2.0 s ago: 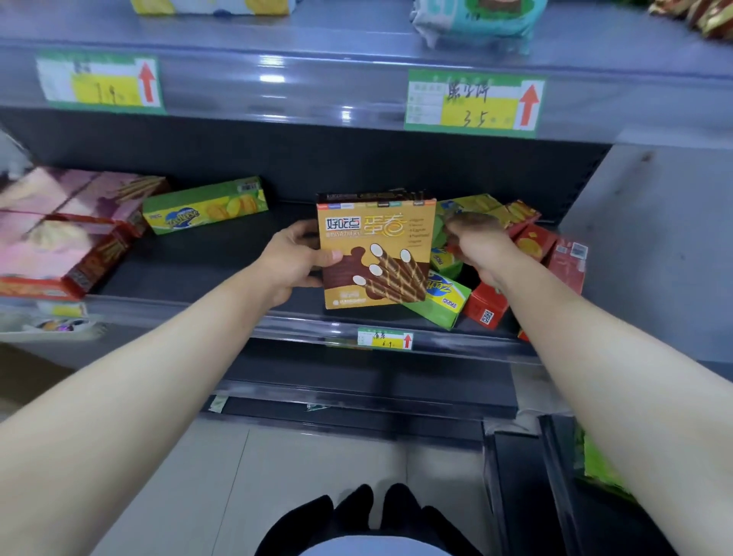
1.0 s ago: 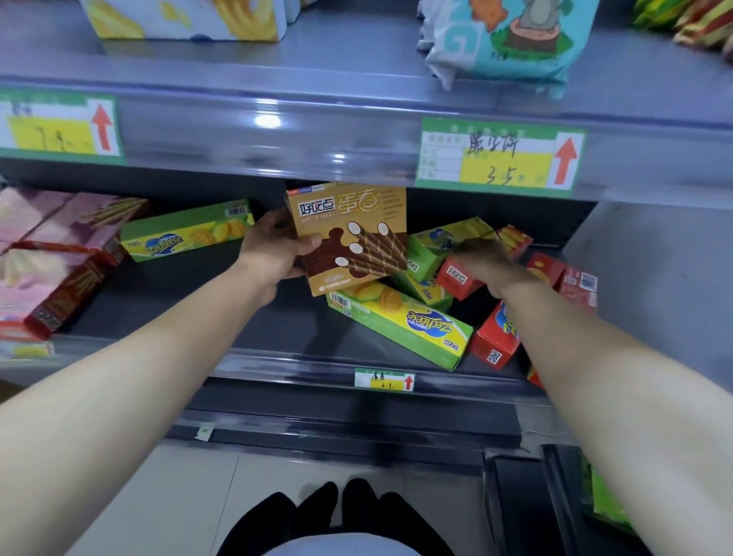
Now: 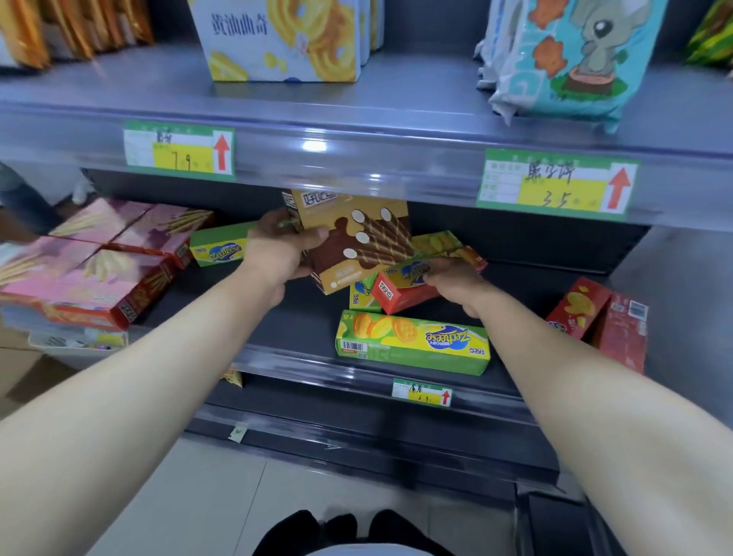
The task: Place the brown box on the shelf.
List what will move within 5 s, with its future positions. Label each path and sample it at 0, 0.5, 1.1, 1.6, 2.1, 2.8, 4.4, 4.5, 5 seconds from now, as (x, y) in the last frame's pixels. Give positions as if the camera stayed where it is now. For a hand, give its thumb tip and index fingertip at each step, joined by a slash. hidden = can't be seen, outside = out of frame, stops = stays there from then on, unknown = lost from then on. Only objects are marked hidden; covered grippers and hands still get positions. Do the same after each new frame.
brown egg roll box: (353, 238) (389, 236) (343, 234) (333, 234) (418, 243) (433, 266) (439, 240) stops
long green biscuit box: (426, 248) (447, 246) (411, 258) (425, 263) (496, 284) stops
long red and yellow biscuit box: (424, 281) (413, 282) (531, 299) stops
left hand: (327, 230)/(298, 213) (371, 228)/(349, 210) (324, 225)/(298, 206) (315, 227)/(290, 207) (398, 242)/(383, 222) (395, 262)/(394, 244) (403, 252)/(419, 237) (403, 252)/(419, 239) (393, 274)/(395, 255)
right hand: (424, 274)/(417, 261) (441, 270)/(441, 250) (432, 278)/(401, 252) (387, 287)/(383, 250) (454, 254)/(455, 236) (455, 270)/(469, 253) (450, 265)/(458, 254) (447, 267)/(455, 255) (449, 281)/(444, 279)

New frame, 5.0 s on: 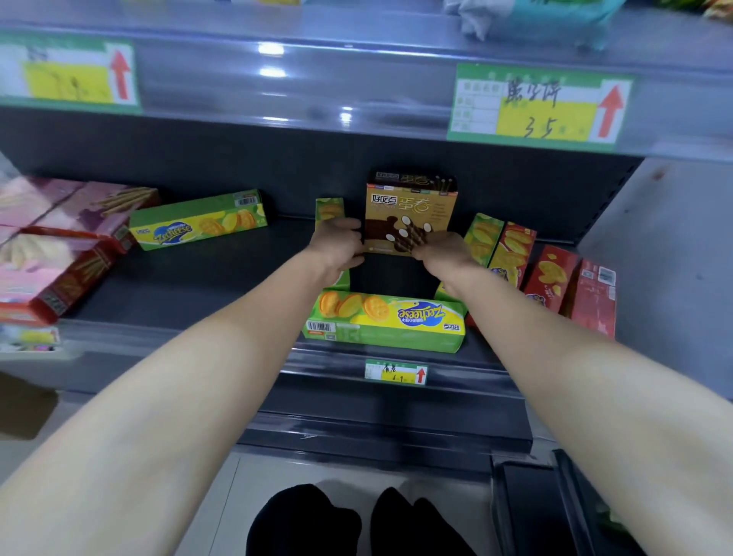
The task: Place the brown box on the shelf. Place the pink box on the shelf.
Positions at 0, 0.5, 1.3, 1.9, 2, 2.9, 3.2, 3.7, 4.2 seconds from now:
pink egg roll box: (48, 273) (48, 273) (48, 273) (65, 268) (66, 264) (182, 251) (258, 245) (368, 211) (409, 227)
left hand: (360, 247)/(362, 227) (321, 253)/(330, 237) outside outside outside (32, 231)/(34, 209) (148, 235)/(153, 220) (289, 222)/(291, 184) (354, 235)/(369, 209)
right hand: (420, 253)/(415, 252) (381, 258)/(374, 252) (27, 289)/(46, 286) (25, 295)/(35, 283) (3, 285)/(25, 264) (144, 203)/(146, 207) (239, 206)/(242, 207) (370, 223)/(389, 188) (431, 236)/(441, 209)

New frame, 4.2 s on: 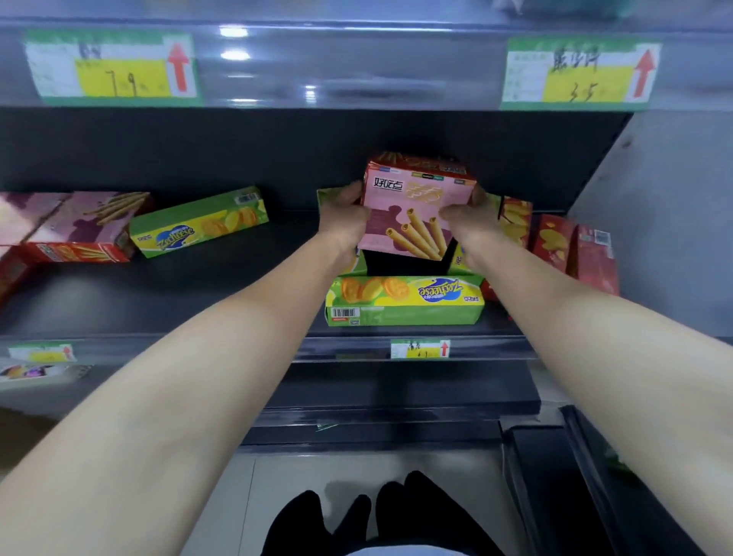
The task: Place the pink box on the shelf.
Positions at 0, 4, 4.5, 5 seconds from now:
pink egg roll box: (415, 209) (429, 222) stops
pink egg roll box: (92, 224) (90, 223) (107, 225) (113, 223)
left hand: (373, 219)/(384, 193) outside (14, 252)/(13, 242) (14, 237)/(32, 230)
right hand: (446, 214)/(450, 187) (57, 227)/(74, 237) (69, 234)/(55, 232) (73, 222)/(58, 219)

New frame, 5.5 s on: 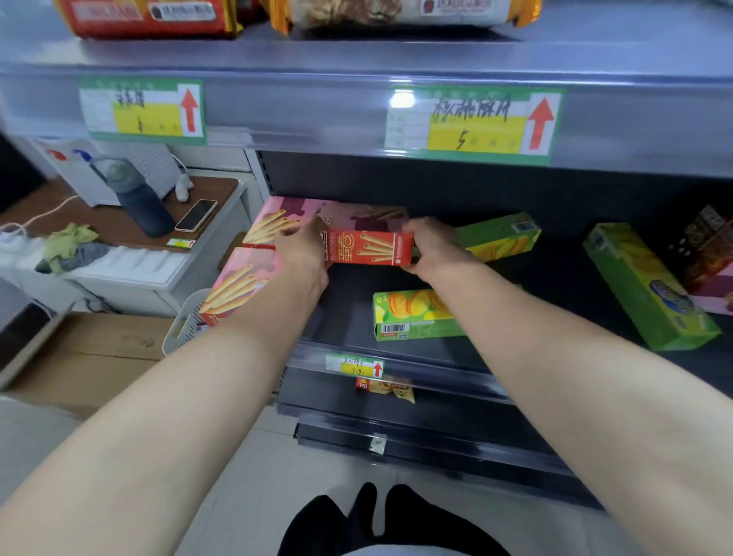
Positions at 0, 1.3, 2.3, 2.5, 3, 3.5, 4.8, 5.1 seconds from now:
pink egg roll box: (366, 235) (476, 317) outside outside outside outside outside outside
left hand: (325, 222)/(315, 221) (433, 332)/(434, 306) outside outside outside outside (436, 352)/(429, 334) (348, 358)/(345, 341)
right hand: (400, 231)/(401, 231) (539, 317)/(530, 297) outside outside outside outside (492, 333)/(485, 321) (405, 339)/(404, 320)

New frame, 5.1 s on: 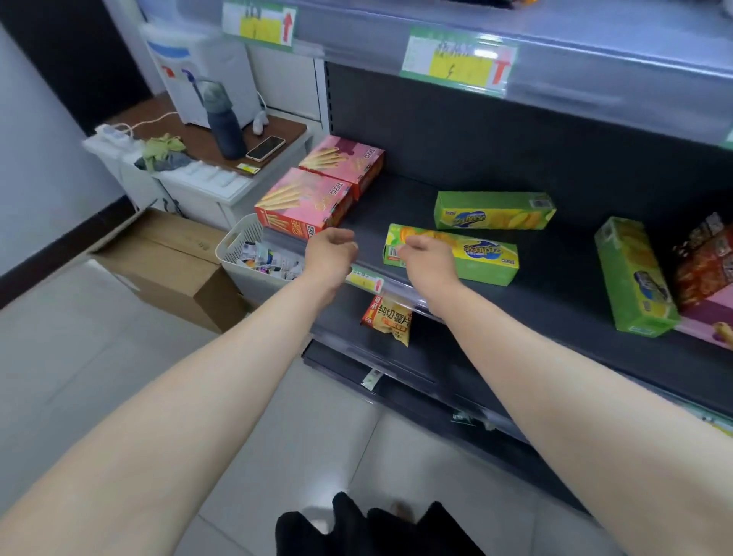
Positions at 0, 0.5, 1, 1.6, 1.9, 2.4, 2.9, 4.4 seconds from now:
pink egg roll box: (304, 202) (304, 202) (297, 196) (294, 195) (306, 189) (422, 268) (706, 334) outside
left hand: (352, 246)/(354, 237) (277, 206)/(278, 201) (272, 190)/(271, 189) (272, 193)/(272, 199) (282, 192)/(271, 189) (397, 263)/(408, 245) (650, 332)/(642, 289) (724, 336)/(710, 304)
right hand: (397, 243)/(403, 235) (333, 208)/(344, 218) (313, 194)/(315, 205) (312, 193)/(322, 197) (326, 193)/(338, 184) (481, 250)/(489, 227) outside outside

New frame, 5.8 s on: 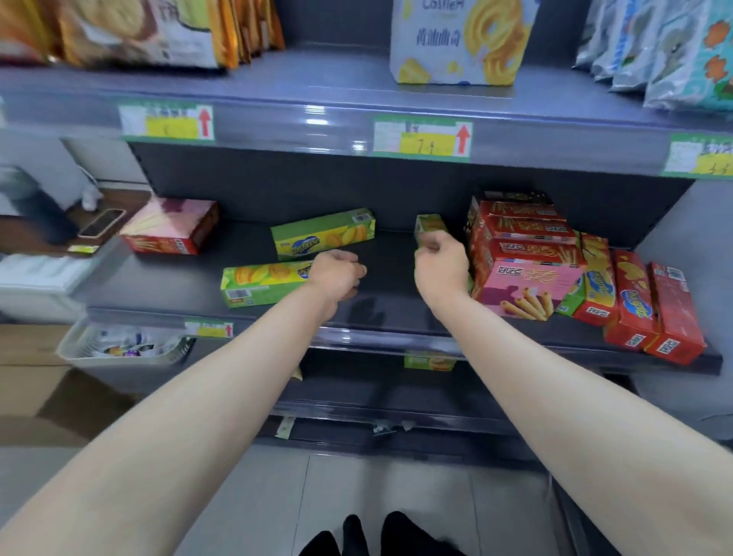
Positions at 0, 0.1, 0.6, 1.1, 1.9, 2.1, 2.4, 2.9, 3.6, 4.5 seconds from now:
pink egg roll box: (171, 224) (171, 224) (171, 224) (171, 224) (186, 232) (179, 238) (158, 242) (174, 252) (420, 286) (510, 300)
left hand: (362, 270)/(357, 260) (329, 271)/(325, 262) (198, 279)/(195, 270) (128, 262)/(123, 256) (136, 235)/(136, 241) (121, 241)/(124, 243) (94, 257)/(86, 254) (108, 276)/(80, 268) (387, 295)/(376, 280) (504, 290)/(499, 289)
right hand: (425, 249)/(418, 233) (382, 250)/(376, 237) (232, 251)/(238, 249) (164, 238)/(179, 248) (159, 227)/(171, 236) (159, 224)/(167, 239) (144, 234)/(166, 241) (172, 248)/(201, 238) (451, 283)/(483, 256) (562, 296)/(588, 262)

